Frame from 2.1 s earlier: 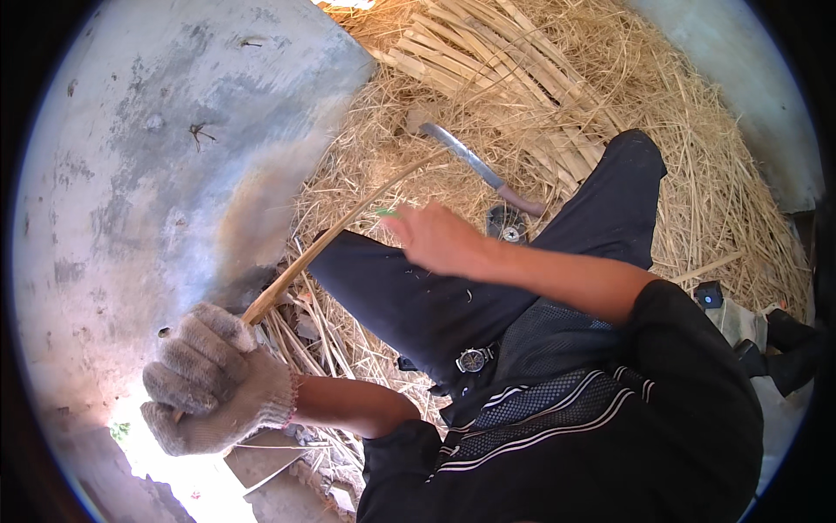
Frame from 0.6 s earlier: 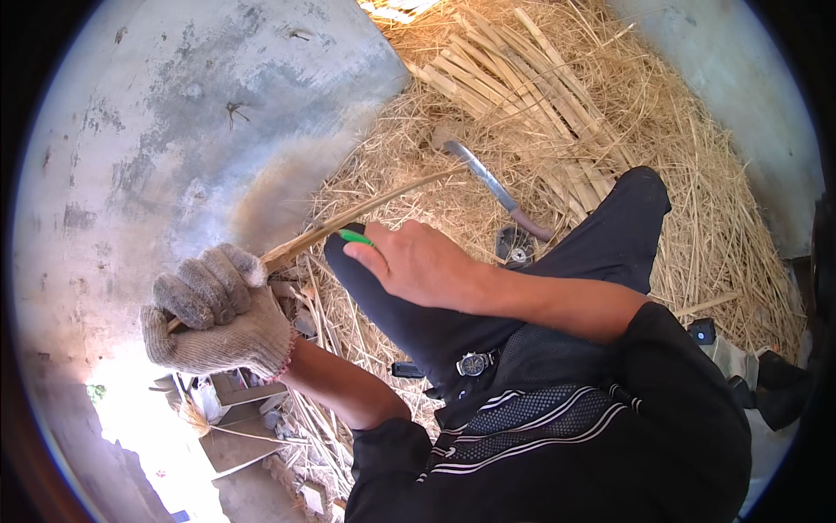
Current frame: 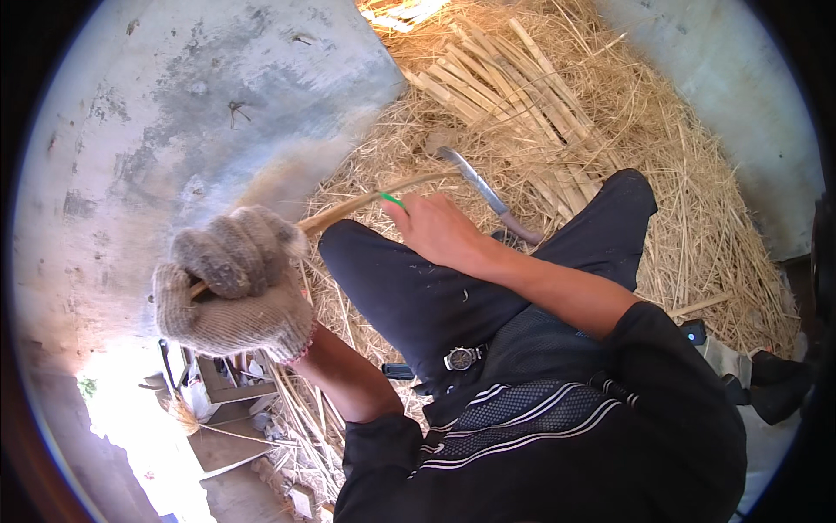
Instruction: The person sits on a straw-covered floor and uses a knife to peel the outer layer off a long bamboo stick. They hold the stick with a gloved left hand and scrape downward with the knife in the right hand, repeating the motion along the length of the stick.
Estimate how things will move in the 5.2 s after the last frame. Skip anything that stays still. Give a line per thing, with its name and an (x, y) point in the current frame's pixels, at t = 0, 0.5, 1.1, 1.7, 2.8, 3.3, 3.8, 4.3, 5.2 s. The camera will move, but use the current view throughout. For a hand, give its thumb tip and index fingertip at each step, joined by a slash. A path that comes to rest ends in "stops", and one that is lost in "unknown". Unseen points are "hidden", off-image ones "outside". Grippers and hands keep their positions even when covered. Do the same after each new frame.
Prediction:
long bamboo strip: (363, 200) (352, 195) (353, 195) (361, 183) (353, 193) (344, 195) (364, 181) (359, 185) (353, 193)
small green-handled knife: (391, 199) (395, 196) (392, 203) (396, 210) (393, 207) (385, 210) (448, 187) (470, 191) (423, 189)
left hand: (171, 258)/(222, 288) (154, 237)/(198, 271) (159, 256)/(205, 296) (162, 253)/(215, 295) (156, 271)/(202, 307) (150, 275)/(196, 307) (152, 255)/(204, 286) (159, 261)/(201, 294) (152, 278)/(205, 304)
right hand: (387, 206)/(407, 217) (390, 205)/(415, 218) (392, 212)/(409, 218) (397, 217)/(416, 230) (391, 214)/(407, 220) (390, 210)/(406, 224) (443, 190)/(453, 203) (462, 196)/(474, 203) (424, 198)/(431, 204)

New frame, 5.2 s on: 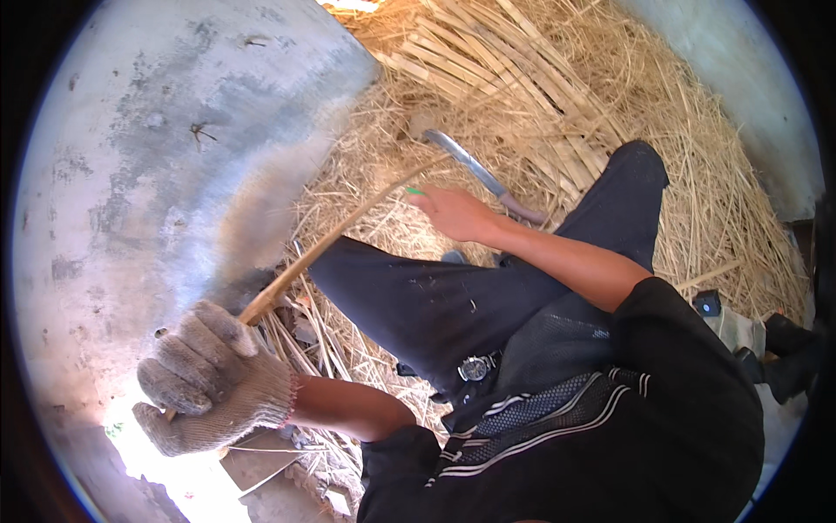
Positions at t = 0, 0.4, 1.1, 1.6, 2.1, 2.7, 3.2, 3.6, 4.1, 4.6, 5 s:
long bamboo strip: (327, 242) (325, 243) (309, 263) (290, 284) (302, 296) (315, 274) (318, 263) (317, 255) (315, 237) (337, 237) (339, 235)
small green-handled knife: (413, 191) (443, 181) (348, 288) (366, 260) (402, 246) (389, 243) (367, 258) (380, 233) (369, 232) (433, 192) (427, 204)
left hand: (139, 401)/(197, 409) (136, 394)/(194, 406) (146, 432)/(216, 433) (140, 422)/(214, 428) (151, 430)/(228, 432) (144, 420)/(220, 422) (143, 421)/(214, 430) (140, 406)/(201, 417) (123, 379)/(182, 396) (131, 386)/(200, 406) (125, 385)/(195, 405)
right hand: (415, 201)/(424, 205) (445, 197)/(445, 192) (354, 305)/(372, 289) (364, 280)/(381, 269) (387, 264)/(407, 250) (390, 259)/(409, 258) (374, 278)/(388, 271) (390, 248)/(388, 234) (381, 245)/(382, 232) (432, 204)/(441, 203) (424, 211)/(433, 205)

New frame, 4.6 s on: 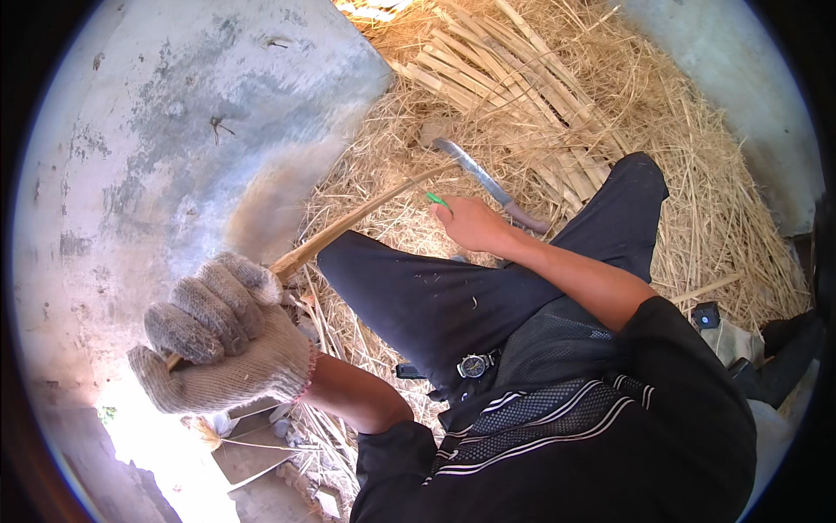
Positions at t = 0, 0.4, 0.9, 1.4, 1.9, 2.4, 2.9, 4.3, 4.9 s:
small green-handled knife: (435, 199) (429, 209) (407, 213) (410, 202) (436, 197) (401, 206) (448, 193) (397, 207) (429, 202)
left hand: (143, 339)/(207, 365) (136, 338)/(203, 364) (136, 331)/(201, 363) (126, 317)/(186, 354) (142, 329)/(201, 364) (138, 349)/(202, 374) (124, 294)/(177, 324) (115, 336)/(186, 339) (106, 347)/(200, 339)
right hand: (434, 209)/(443, 209) (427, 215)/(435, 211) (411, 222)/(417, 217) (412, 218)/(422, 219) (437, 205)/(447, 208) (412, 217)/(420, 217) (445, 202)/(455, 204) (402, 220)/(410, 215) (432, 213)/(439, 213)

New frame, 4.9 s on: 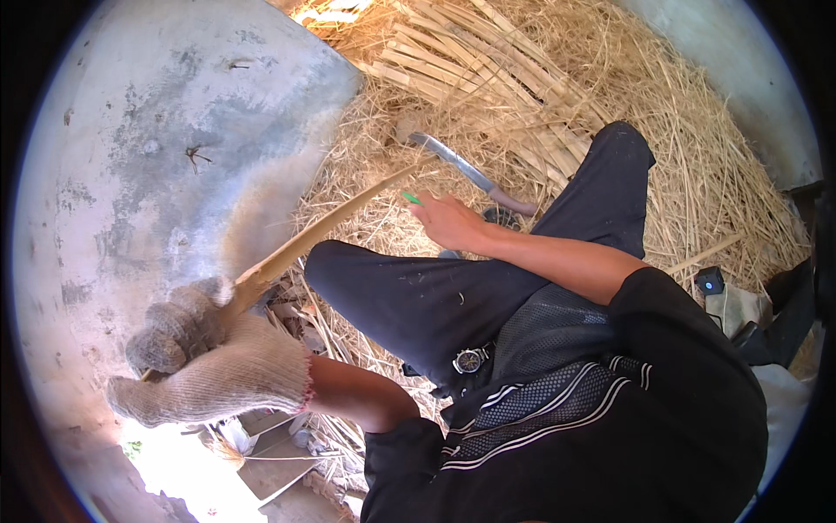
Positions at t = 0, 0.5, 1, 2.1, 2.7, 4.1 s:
long bamboo strip: (315, 231) (300, 232) (294, 247) (267, 220) (265, 229) (278, 241)
small green-handled knife: (410, 197) (413, 188) (377, 196) (397, 182) (405, 183) (435, 172)
left hand: (107, 389)/(185, 372) (108, 375)/(170, 361) (130, 385)/(179, 374) (76, 332)/(139, 327) (61, 297)/(132, 294) (99, 350)/(153, 351)
right hand: (414, 208)/(422, 206) (421, 201)/(425, 195) (384, 209)/(394, 205) (401, 196)/(414, 190) (442, 178)/(452, 177) (433, 174)/(442, 189)

